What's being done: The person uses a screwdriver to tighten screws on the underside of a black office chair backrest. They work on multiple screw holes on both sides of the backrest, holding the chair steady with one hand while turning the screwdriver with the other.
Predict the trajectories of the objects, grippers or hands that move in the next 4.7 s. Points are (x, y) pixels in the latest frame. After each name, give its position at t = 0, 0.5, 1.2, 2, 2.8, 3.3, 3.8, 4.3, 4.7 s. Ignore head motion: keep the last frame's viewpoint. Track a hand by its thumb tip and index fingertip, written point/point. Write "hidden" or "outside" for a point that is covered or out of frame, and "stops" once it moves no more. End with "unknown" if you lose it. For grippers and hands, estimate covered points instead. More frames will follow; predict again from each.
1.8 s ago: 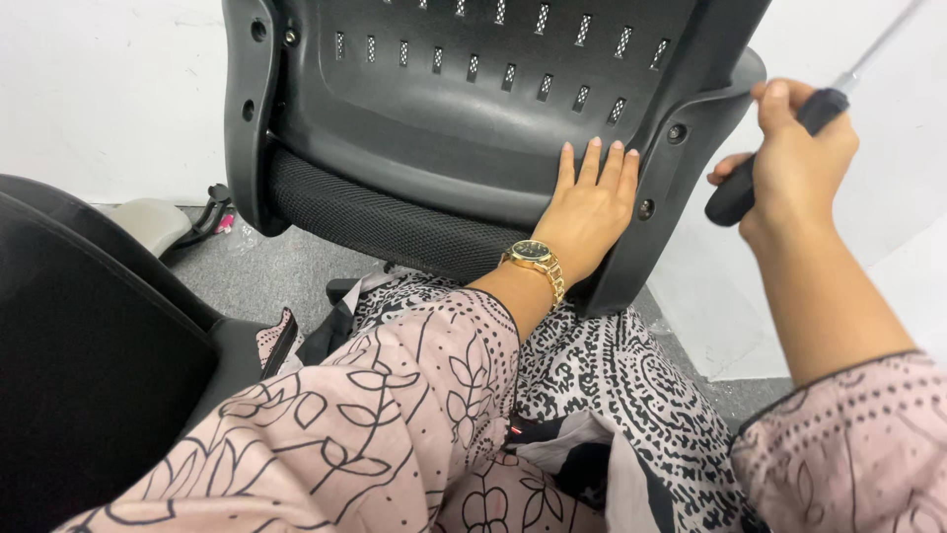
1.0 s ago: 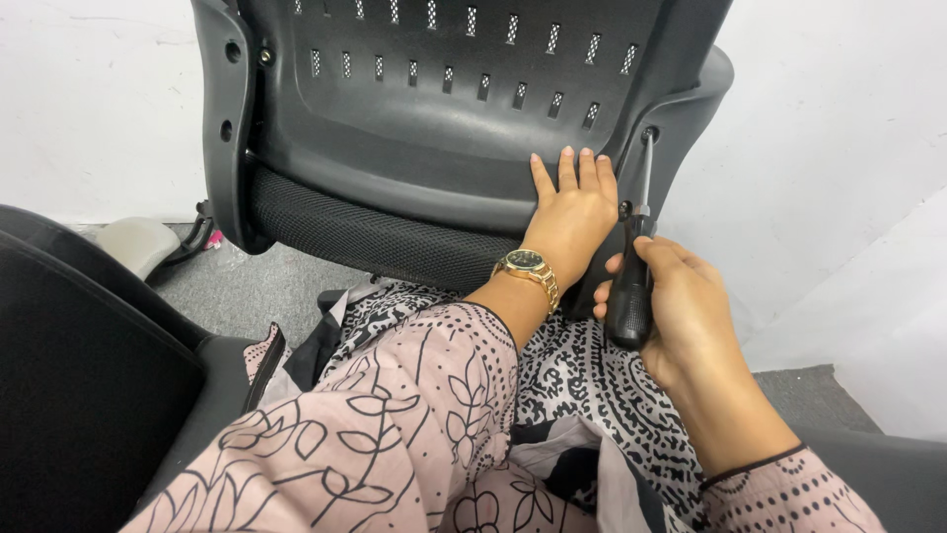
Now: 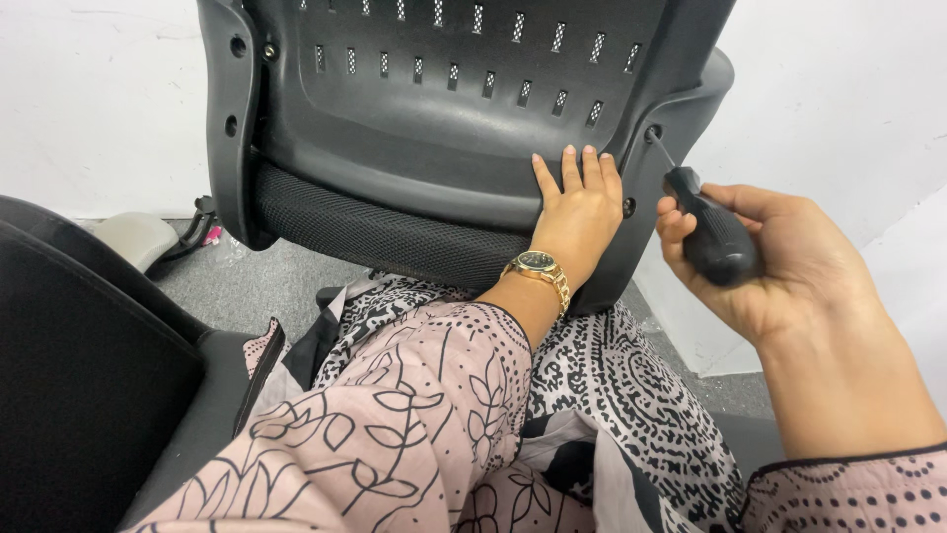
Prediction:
black-handled screwdriver: (698, 210) (720, 221) (700, 299) (707, 294) (696, 288) (697, 312) (693, 302) (706, 289) (687, 288)
right hand: (719, 194)/(688, 203) (712, 203)/(708, 196) (687, 311)/(710, 275) (714, 336)/(728, 274) (691, 309)/(722, 288) (695, 313)/(692, 289) (691, 294)/(691, 265) (719, 327)/(711, 276) (699, 315)/(706, 275)

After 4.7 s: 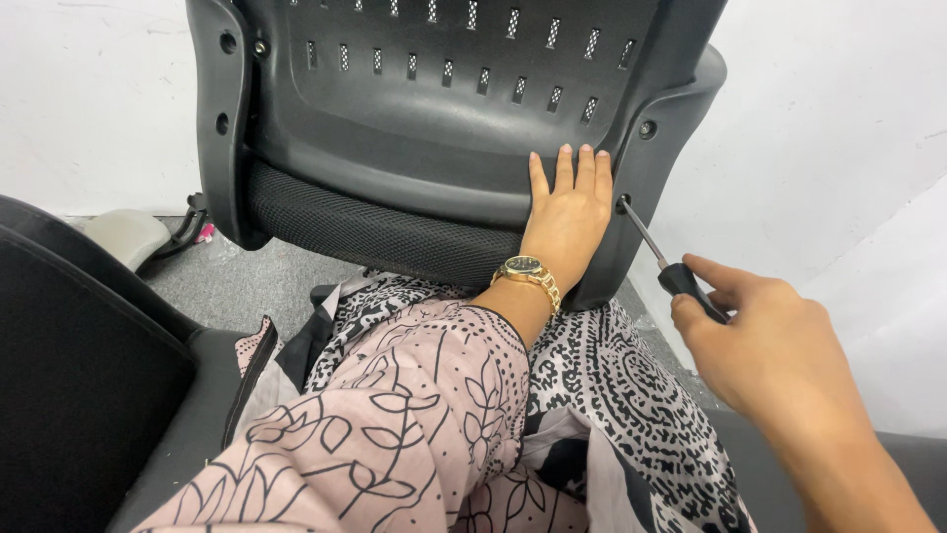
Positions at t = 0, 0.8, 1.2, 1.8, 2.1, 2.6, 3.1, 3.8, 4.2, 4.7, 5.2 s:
black-handled screwdriver: (682, 286) (688, 286) (682, 285) (693, 279) (688, 295) (685, 288) (700, 303) (716, 280) (735, 268) (699, 278) (692, 293)
right hand: (694, 313)/(700, 273) (689, 309)/(704, 273) (689, 310)/(704, 267) (714, 317)/(695, 262) (688, 313)/(701, 310) (690, 321)/(710, 280) (706, 292)/(694, 314) (716, 267)/(722, 287) (742, 255)/(734, 277) (710, 306)/(718, 276) (692, 306)/(694, 280)

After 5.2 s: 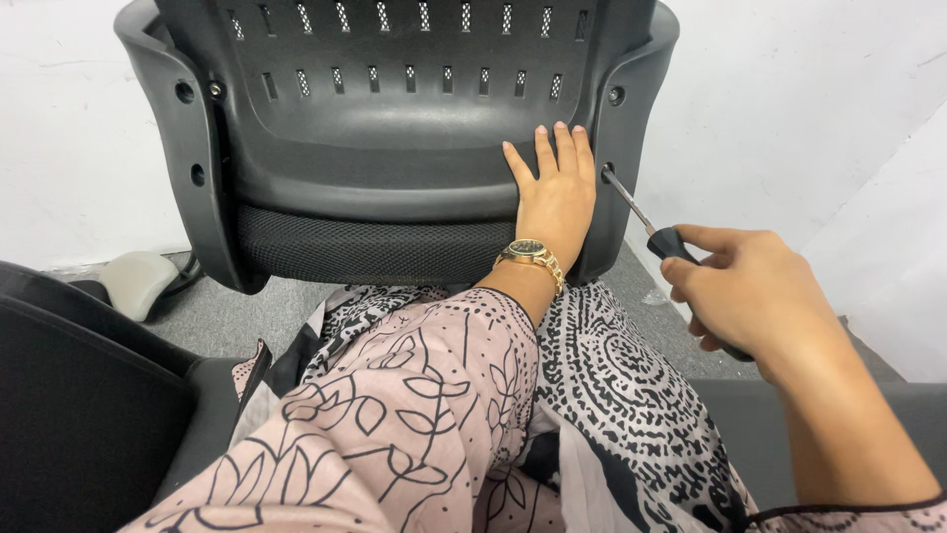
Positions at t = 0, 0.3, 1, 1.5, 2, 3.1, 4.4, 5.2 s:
black-handled screwdriver: (675, 255) (676, 246) (676, 241) (683, 236) (691, 227) (686, 233) (588, 445) (588, 445)
small metal screw: (607, 172) (606, 173) (608, 173) (605, 172) (606, 171) (605, 171) hidden (467, 201)
left hand: (573, 182)/(576, 127) (572, 182)/(574, 127) (573, 181)/(575, 127) (572, 182)/(574, 127) (571, 184)/(574, 127) (571, 184)/(573, 127) (601, 159)/(600, 159) (464, 199)/(462, 200)
right hand: (675, 267)/(676, 242) (691, 275)/(691, 232) (689, 251)/(696, 244) (692, 273)/(717, 246) (705, 251)/(716, 225) (701, 257)/(718, 239) (612, 424)/(571, 390) (549, 333)/(530, 316)

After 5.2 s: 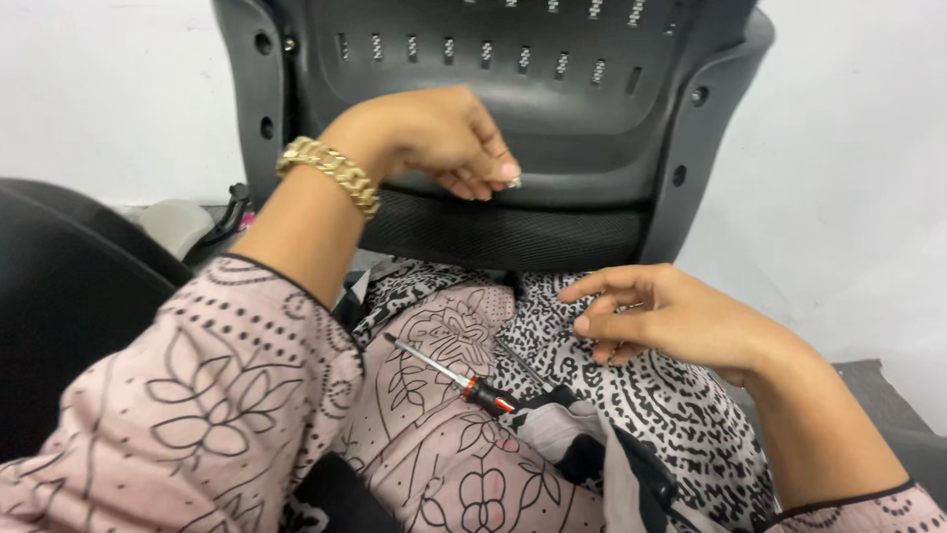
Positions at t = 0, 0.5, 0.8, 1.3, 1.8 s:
small metal screw: (513, 182) (207, 393) (200, 430) hidden hidden
left hand: (511, 180)/(507, 181) (203, 384)/(209, 386) (197, 418)/(198, 422) (256, 337)/(244, 352) (518, 145)/(550, 195)
right hand: (582, 324)/(562, 306) (447, 345)/(431, 333) (438, 349)/(421, 339) (464, 356)/(460, 358) (711, 40)/(721, 41)

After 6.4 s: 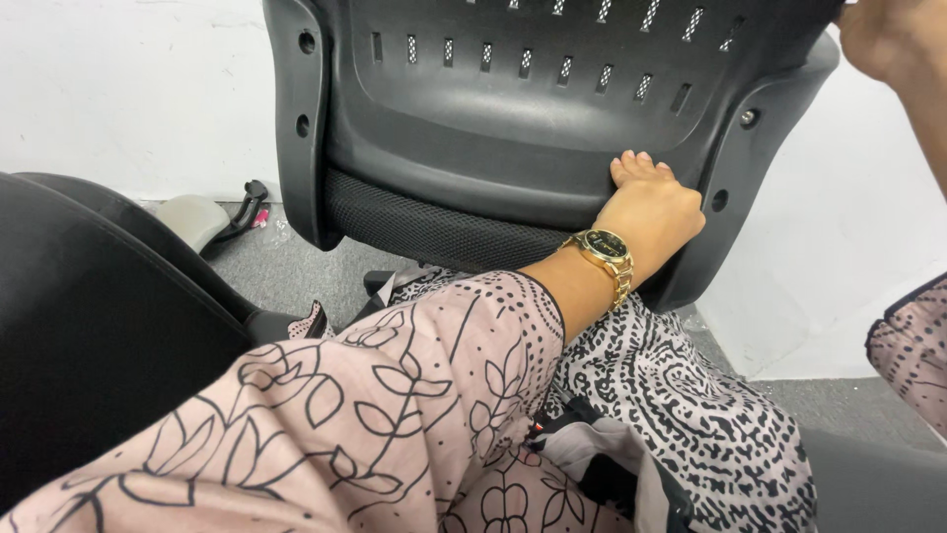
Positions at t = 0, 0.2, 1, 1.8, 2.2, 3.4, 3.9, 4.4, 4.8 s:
black-handled screwdriver: hidden hidden (652, 489) (855, 357) (856, 264) (820, 219) (821, 181) (826, 209) (828, 185)
left hand: (653, 210)/(661, 181) (654, 210)/(660, 175) (656, 211)/(664, 189) (641, 210)/(649, 178) (647, 209)/(661, 164) (639, 217)/(657, 162) (639, 216)/(657, 162) (600, 218)/(654, 161) (636, 214)/(658, 161)

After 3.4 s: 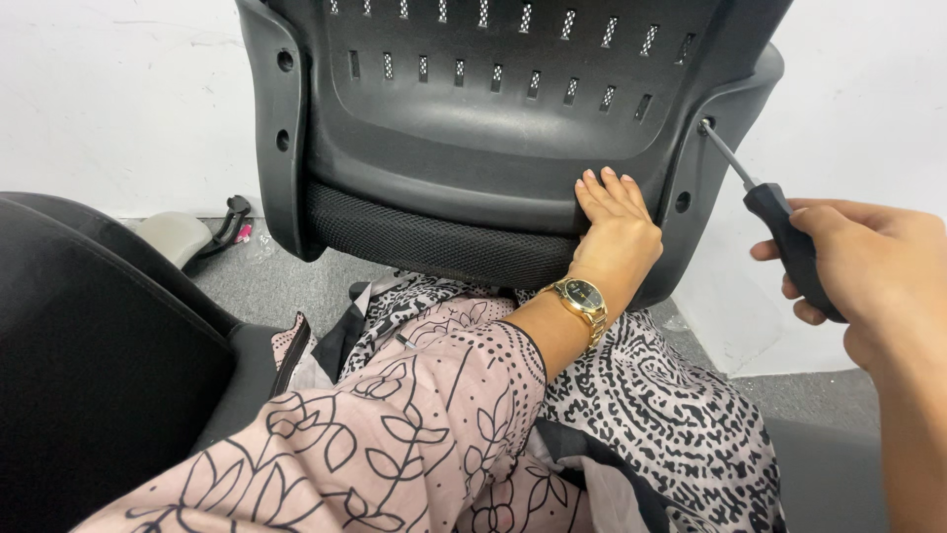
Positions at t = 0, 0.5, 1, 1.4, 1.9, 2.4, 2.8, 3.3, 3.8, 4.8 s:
black-handled screwdriver: (775, 222) (774, 187) (781, 213) (780, 191) (786, 207) (751, 222) (732, 224) (764, 177) (789, 206) (789, 184)
left hand: (610, 225)/(624, 173) (611, 225)/(624, 173) (573, 228)/(621, 172) (608, 222)/(625, 171) (613, 220)/(625, 170) (589, 223)/(625, 171) (603, 222)/(625, 171) (614, 220)/(627, 172) stops
right hand: (804, 213)/(783, 208) (803, 202)/(808, 188) (780, 205)/(774, 216) (792, 216)/(802, 203) (810, 197)/(787, 214) (775, 220)/(743, 222) (751, 229)/(725, 222) (781, 205)/(788, 186) (815, 192)/(788, 215) (807, 197)/(811, 182)

